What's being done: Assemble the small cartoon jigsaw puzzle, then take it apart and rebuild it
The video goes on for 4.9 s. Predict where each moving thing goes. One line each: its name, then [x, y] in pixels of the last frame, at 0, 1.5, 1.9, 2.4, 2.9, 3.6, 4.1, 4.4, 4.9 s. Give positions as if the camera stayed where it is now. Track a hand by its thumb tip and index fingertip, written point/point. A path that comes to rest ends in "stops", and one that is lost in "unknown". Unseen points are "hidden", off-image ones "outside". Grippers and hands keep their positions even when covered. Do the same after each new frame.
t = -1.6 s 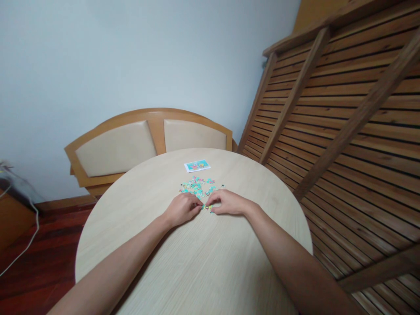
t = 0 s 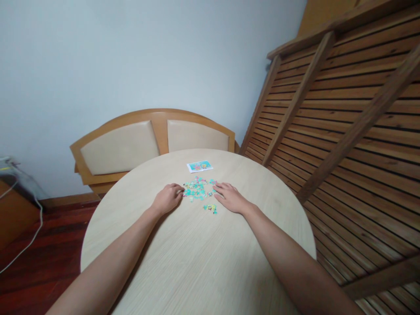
left hand: [182, 192]/[185, 191] [197, 200]/[201, 196] [202, 208]/[208, 202] [204, 209]/[208, 204] [209, 219]/[213, 214] [206, 216]/[211, 211] stops
right hand: [215, 195]/[212, 188] [208, 197]/[205, 193] [212, 197]/[204, 194] [215, 198]/[209, 196] [224, 193]/[216, 194] [217, 204]/[213, 203] [218, 207]/[211, 204] stops

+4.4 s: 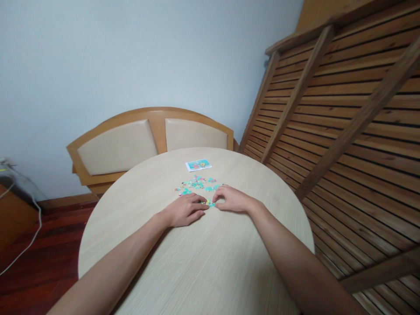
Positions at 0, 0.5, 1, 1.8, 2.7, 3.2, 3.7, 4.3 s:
left hand: [204, 213]/[210, 210] [204, 214]/[212, 210] [204, 214]/[212, 210] [191, 199]/[194, 199] [188, 199]/[192, 196] [187, 195]/[189, 188] [195, 202]/[198, 197] [198, 206]/[205, 199]
right hand: [218, 205]/[213, 205] [217, 207]/[212, 204] [215, 206]/[212, 205] [217, 192]/[211, 186] [223, 192]/[215, 185] [221, 190]/[216, 189] [219, 191]/[214, 189] [204, 193]/[200, 188]

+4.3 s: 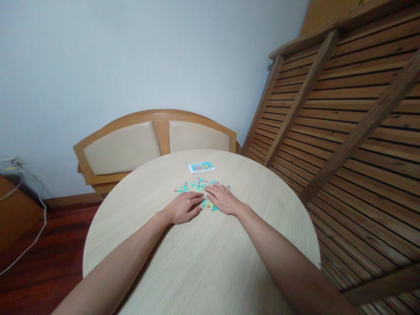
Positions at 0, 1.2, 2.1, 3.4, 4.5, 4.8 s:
dark green puzzle piece: hidden hidden hidden hidden [178, 190] [202, 197]
left hand: [202, 208]/[208, 201] [201, 203]/[203, 198] [205, 205]/[208, 200] [182, 189]/[183, 184] [176, 190]/[176, 192] [200, 196]/[201, 198]
right hand: [207, 195]/[203, 190] [210, 196]/[208, 195] [209, 197]/[206, 197] [212, 192]/[212, 194] [220, 195]/[215, 195] [214, 198]/[211, 198]

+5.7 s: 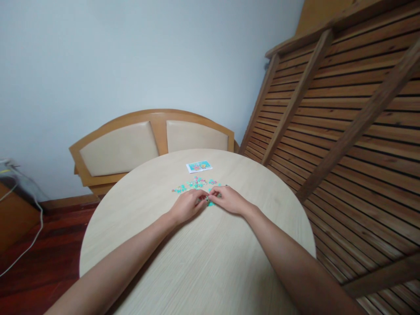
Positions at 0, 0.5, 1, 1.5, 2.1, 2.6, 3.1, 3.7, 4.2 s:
dark green puzzle piece: [206, 199] [206, 202] [206, 204] [205, 207] [206, 209] stops
left hand: [207, 201]/[208, 198] [205, 202]/[207, 199] [204, 205]/[204, 206] [205, 206]/[204, 207] [204, 209]/[206, 211] [202, 207]/[206, 202] stops
right hand: [209, 197]/[209, 200] [208, 197]/[207, 200] [207, 199]/[207, 202] [208, 200]/[207, 203] [211, 200]/[210, 202] [210, 209]/[208, 206] stops

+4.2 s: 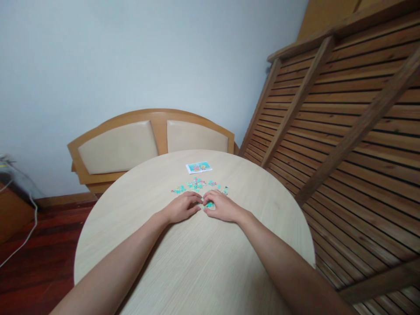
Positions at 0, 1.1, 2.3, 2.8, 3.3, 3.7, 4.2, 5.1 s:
left hand: [200, 208]/[204, 205] [207, 215]/[206, 214] [192, 199]/[193, 192] [192, 194]/[191, 190] [188, 193]/[187, 188] [191, 197]/[189, 188] [182, 192]/[178, 189] [184, 189]/[181, 184]
right hand: [206, 210]/[204, 206] [212, 209]/[209, 209] [216, 195]/[212, 185] [210, 194]/[208, 189] [213, 190]/[216, 185] [214, 197]/[214, 188] [219, 193]/[219, 183] [213, 193]/[213, 186]

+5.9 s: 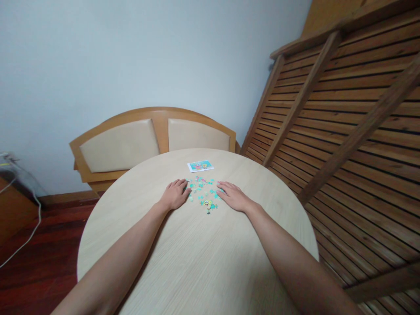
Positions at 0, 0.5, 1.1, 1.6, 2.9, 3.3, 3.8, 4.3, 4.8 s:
left hand: [190, 189]/[189, 184] [187, 189]/[188, 188] [174, 191]/[174, 186] [165, 186]/[165, 186] [192, 196]/[193, 187] [200, 199]/[201, 190] [200, 198]/[201, 194] [203, 200]/[206, 191] [197, 203]/[206, 197]
right hand: [217, 192]/[216, 187] [222, 191]/[222, 186] [228, 193]/[226, 186] [230, 193]/[226, 186] [229, 193]/[226, 186] [229, 193]/[226, 186] [229, 193]/[225, 187] [228, 192]/[225, 186] [211, 208]/[206, 204]

